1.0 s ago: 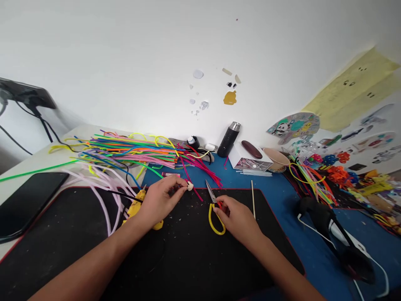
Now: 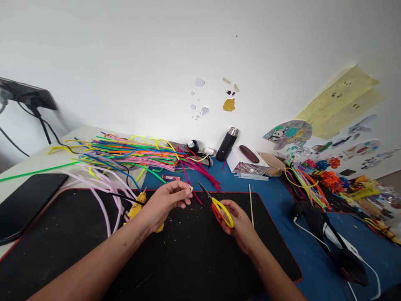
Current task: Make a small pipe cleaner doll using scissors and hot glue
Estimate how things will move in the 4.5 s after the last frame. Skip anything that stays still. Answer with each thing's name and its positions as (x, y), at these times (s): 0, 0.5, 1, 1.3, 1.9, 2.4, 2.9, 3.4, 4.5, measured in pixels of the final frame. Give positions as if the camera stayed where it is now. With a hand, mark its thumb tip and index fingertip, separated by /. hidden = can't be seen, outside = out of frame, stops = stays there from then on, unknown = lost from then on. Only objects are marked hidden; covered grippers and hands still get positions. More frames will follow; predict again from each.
scissors with red and yellow handles: (216, 207) (213, 194) (210, 191) (213, 191) (192, 191) (187, 197) (187, 201) (186, 202) (186, 203)
left hand: (194, 190)/(189, 192) (198, 197)/(193, 200) (194, 195)/(191, 198) (194, 194)/(191, 199) (171, 167)/(167, 171) (178, 169)/(171, 173) (174, 175)/(173, 177) stops
right hand: (218, 207)/(217, 207) (216, 203)/(208, 195) (226, 197)/(202, 193) (223, 194)/(200, 192) (188, 196)/(182, 187) (181, 205)/(178, 198) (180, 209)/(179, 200) (178, 212)/(177, 202) (176, 213)/(176, 203)

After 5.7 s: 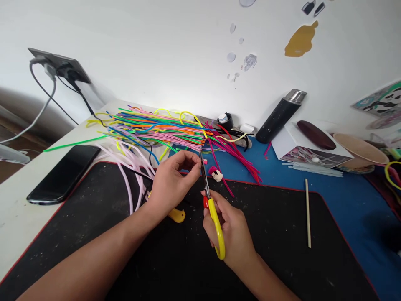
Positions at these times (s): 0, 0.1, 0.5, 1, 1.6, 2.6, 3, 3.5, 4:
scissors with red and yellow handles: (211, 203) (210, 203) (211, 203) (211, 205) (211, 206) (212, 210) (214, 210) (219, 210) (217, 209)
tiny black pipe cleaner piece: (201, 165) (201, 164) (201, 164) (201, 165) (201, 164) (203, 165) (205, 166) (207, 169) (207, 171)
left hand: (200, 166)/(200, 166) (200, 165)/(200, 167) (199, 165)/(200, 167) (199, 167)/(199, 166) (198, 166)/(198, 166) (199, 168)/(202, 169) (201, 167)/(202, 170) (202, 171)/(205, 172) (204, 173)/(206, 174)
right hand: (202, 214)/(197, 193) (203, 214)/(197, 193) (204, 215)/(196, 194) (205, 217)/(196, 196) (199, 219)/(194, 196) (201, 221)/(191, 201) (204, 221)/(192, 202) (204, 205)/(197, 205) (197, 201)/(201, 214)

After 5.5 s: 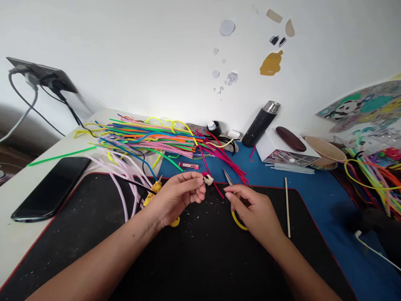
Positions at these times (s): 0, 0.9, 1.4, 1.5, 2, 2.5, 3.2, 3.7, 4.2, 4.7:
scissors with red and yellow handles: (237, 201) (246, 199) stops
tiny black pipe cleaner piece: (204, 178) (206, 181) (210, 181) (210, 181) (211, 181) (210, 182) stops
left hand: (209, 180)/(204, 182) (212, 182)/(207, 185) (212, 181)/(211, 183) (212, 181)/(212, 184) (213, 182)/(214, 185) (213, 184)/(213, 192) (214, 186)/(210, 188) stops
right hand: (229, 193)/(224, 193) (209, 183)/(206, 183) (212, 181)/(212, 183) (212, 181)/(213, 183) (212, 182)/(212, 183) stops

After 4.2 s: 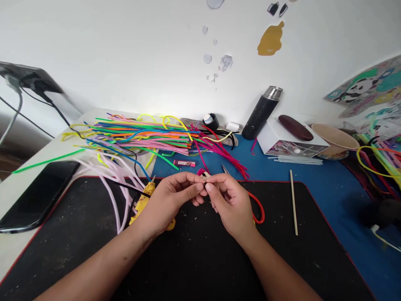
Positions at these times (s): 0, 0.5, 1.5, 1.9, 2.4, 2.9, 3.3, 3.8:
tiny black pipe cleaner piece: (205, 184) (205, 184) (205, 183) (207, 182) (196, 191) (180, 203) (180, 202) (178, 200)
left hand: (208, 185)/(206, 187) (207, 185)/(205, 186) (207, 182)/(205, 188) (188, 162)/(198, 170) (173, 157)/(197, 164) (171, 157)/(199, 163) (162, 160)/(197, 159) (159, 158)/(193, 159)
right hand: (207, 184)/(207, 185) (208, 184)/(206, 184) (207, 183)/(206, 186) (206, 183)/(207, 185) (198, 190)/(198, 193) (193, 197)/(188, 199) (192, 200)/(186, 201) (184, 212)/(177, 199)

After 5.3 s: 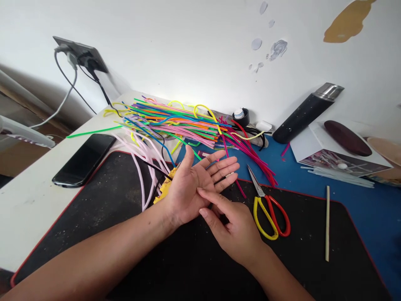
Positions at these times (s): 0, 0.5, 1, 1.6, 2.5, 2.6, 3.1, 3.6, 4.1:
tiny black pipe cleaner piece: hidden (200, 190) (203, 185) (203, 187) (197, 178) stops
left hand: (189, 144)/(224, 151) (188, 143)/(223, 150) (188, 143)/(223, 149) (188, 143)/(223, 150) (182, 136)/(215, 141) (182, 136)/(215, 140) (181, 136)/(216, 142) (185, 137)/(218, 142) (186, 138)/(219, 143)
right hand: (203, 209)/(196, 190) (211, 207)/(203, 190) (207, 206)/(201, 189) (216, 200)/(209, 190) (240, 195)/(237, 195) (239, 193)/(236, 194) (235, 191)/(232, 190) stops

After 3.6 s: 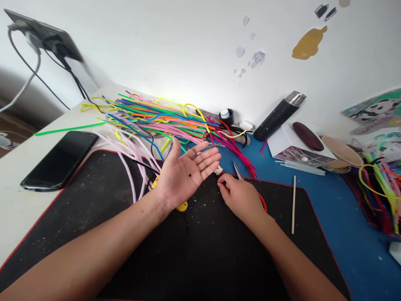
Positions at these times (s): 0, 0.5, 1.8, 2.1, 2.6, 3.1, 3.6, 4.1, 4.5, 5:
left hand: (177, 136)/(207, 140) (177, 137)/(208, 141) (181, 139)/(212, 148) (178, 141)/(215, 147) (182, 139)/(214, 149) (176, 140)/(211, 145) (174, 140)/(211, 144) (176, 139)/(214, 144) stops
right hand: (222, 185)/(219, 185) (222, 186)/(219, 186) (194, 183)/(189, 185) (202, 184)/(196, 186) (194, 186)/(193, 189) (206, 189)/(198, 189) (199, 194)/(191, 192) (202, 190)/(194, 180) (200, 190)/(192, 180) (201, 191)/(190, 183)

